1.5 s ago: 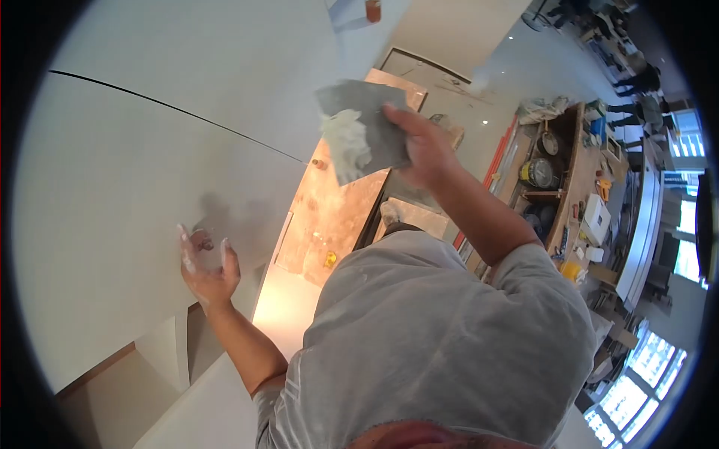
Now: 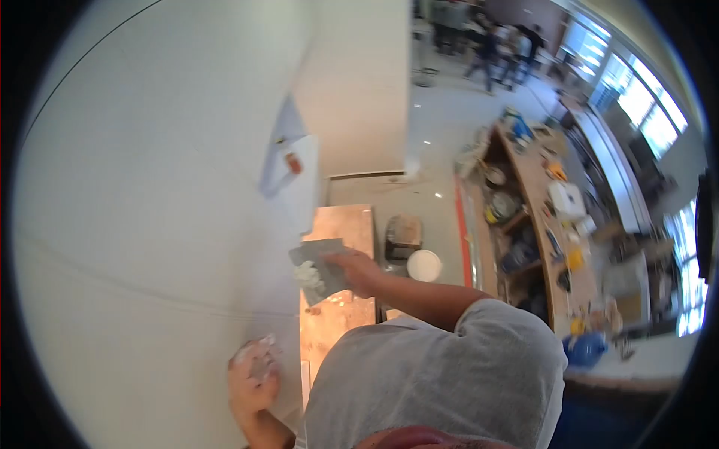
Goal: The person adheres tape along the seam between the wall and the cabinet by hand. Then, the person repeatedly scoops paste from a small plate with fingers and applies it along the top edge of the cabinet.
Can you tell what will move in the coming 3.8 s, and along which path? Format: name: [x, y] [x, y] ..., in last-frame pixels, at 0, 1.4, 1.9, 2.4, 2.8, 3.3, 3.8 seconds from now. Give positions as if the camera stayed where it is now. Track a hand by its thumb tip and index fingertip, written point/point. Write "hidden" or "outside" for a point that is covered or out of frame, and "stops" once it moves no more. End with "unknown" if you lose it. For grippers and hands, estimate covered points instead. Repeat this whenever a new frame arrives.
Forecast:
gray plate with white paste: [320, 269] [256, 323] [259, 322] [263, 321] [288, 320] [304, 301] [305, 288]
right hand: [330, 256]/[324, 257] [257, 299]/[252, 308] unknown

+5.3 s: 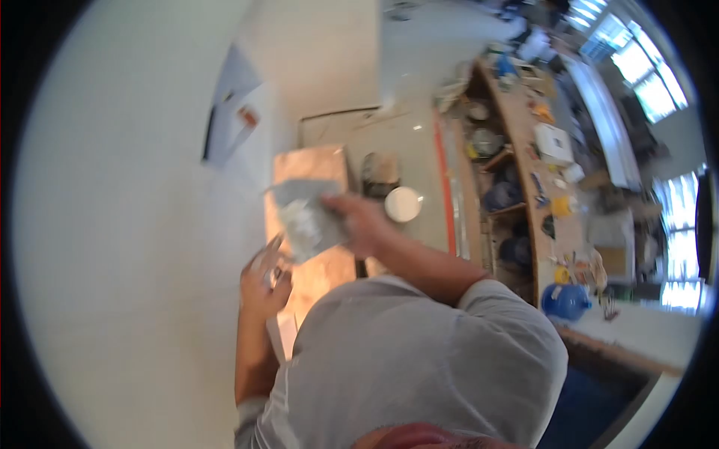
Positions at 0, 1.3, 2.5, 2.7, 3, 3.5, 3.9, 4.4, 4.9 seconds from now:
gray plate with white paste: [308, 218] [323, 238] [270, 330] [269, 319] [272, 308] [272, 314] [270, 317] [273, 338] [302, 307]
right hand: [326, 195]/[312, 201] [330, 203]/[310, 216] [259, 308]/[250, 318] [263, 299]/[255, 307] [264, 282]/[255, 297] [272, 301]/[256, 298] [266, 295]/[256, 305] [266, 308]/[251, 312] [292, 259]/[265, 293]

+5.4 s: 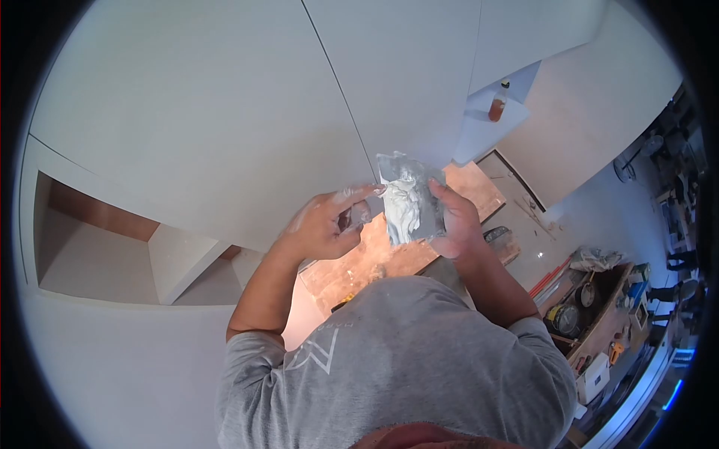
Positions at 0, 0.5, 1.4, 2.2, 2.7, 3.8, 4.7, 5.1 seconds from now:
gray plate with white paste: [409, 199] [413, 195] [401, 187] [385, 192] [378, 180] [384, 180] [379, 177] [365, 188]
left hand: [353, 228]/[381, 188] [281, 261]/[299, 226] unknown
right hand: [435, 178]/[410, 175] [432, 182]/[411, 180] [420, 174]/[400, 169] [404, 181]/[384, 179] [395, 168]/[383, 164] [405, 176]/[397, 173] [395, 168]/[383, 164] [384, 176]/[367, 170]

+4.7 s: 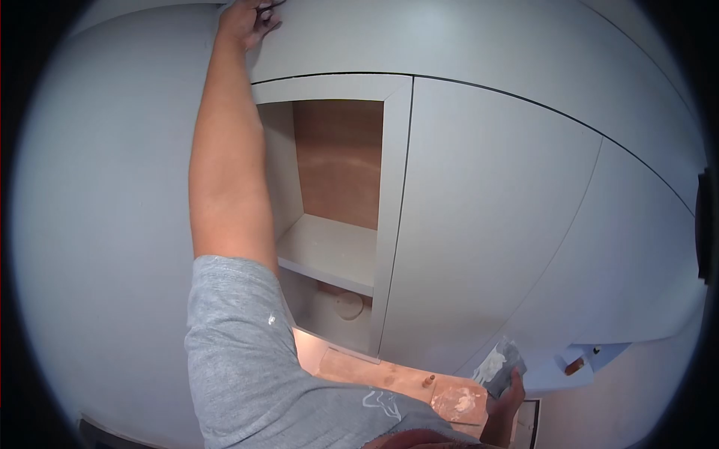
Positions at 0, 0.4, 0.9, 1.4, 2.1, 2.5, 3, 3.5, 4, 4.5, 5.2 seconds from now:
gray plate with white paste: [500, 367] [492, 367] [491, 364] [497, 367] [499, 366] [504, 369] [505, 354] [500, 355] [512, 363] [489, 382] [482, 371]
left hand: [261, 1]/[262, 1] outside outside [267, 8]/[270, 12] [295, 13]/[297, 15] [269, 3]/[270, 9] [453, 331]/[491, 317] [454, 352]/[488, 348] [425, 352]/[461, 349] [225, 25]/[225, 9] [237, 9]/[237, 5]
right hand: [516, 370]/[508, 361] [510, 370]/[503, 357] [509, 365]/[501, 355] [515, 369]/[507, 359] [516, 368]/[511, 359] [522, 371]/[517, 360] [527, 355]/[518, 346] [523, 358]/[511, 352] [537, 368]/[523, 360] [508, 379]/[500, 372] [501, 371]/[493, 364]

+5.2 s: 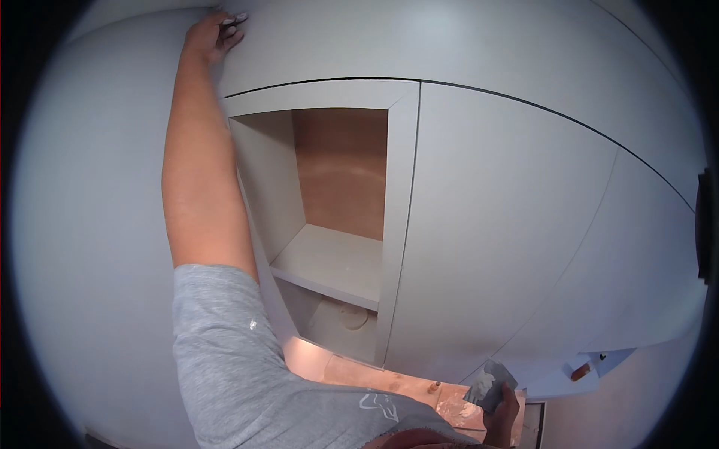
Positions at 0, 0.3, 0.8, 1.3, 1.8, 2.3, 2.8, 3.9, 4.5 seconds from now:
gray plate with white paste: [490, 385] [497, 385] [493, 394] [484, 367] [505, 399] [476, 382] [474, 379] [603, 416] [490, 411]
left hand: [230, 16]/[230, 12] outside [236, 11]/[237, 14] [384, 8]/[396, 9] [456, 408]/[499, 376] [435, 373]/[470, 361] [444, 367]/[477, 360] [459, 358]/[490, 351] [460, 383]/[488, 391]
right hand: [508, 386]/[500, 378] [515, 385]/[508, 377] [509, 387]/[504, 380] [499, 373]/[496, 368] [522, 408]/[514, 399] [486, 394]/[484, 385] [483, 393]/[482, 384] [613, 422]/[613, 422] [497, 422]/[496, 419]

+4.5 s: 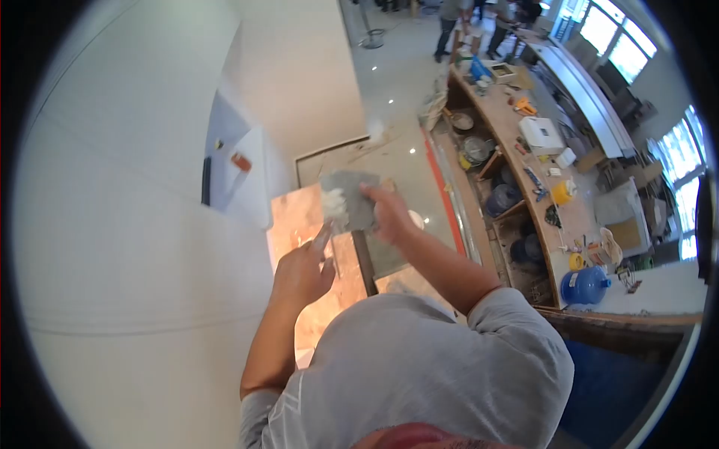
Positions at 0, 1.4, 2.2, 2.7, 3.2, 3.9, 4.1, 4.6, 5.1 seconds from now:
gray plate with white paste: [349, 201] [330, 245] [339, 255] [351, 258] [371, 261] [391, 260] [373, 261] [350, 257] [341, 252]
left hand: [327, 261]/[328, 217] [290, 307]/[284, 250] [297, 298]/[301, 235] [307, 299]/[310, 236] [330, 296]/[330, 232] [327, 285]/[332, 224] [308, 291]/[305, 232] [284, 303]/[274, 249] [202, 354]/[149, 313]
right hand: [362, 184]/[357, 187] [341, 224]/[330, 229] [353, 231]/[340, 238] [363, 236]/[345, 241] [391, 243]/[376, 245] [411, 247]/[397, 247] [390, 244]/[376, 246] [364, 236]/[353, 242] [348, 234]/[337, 239]

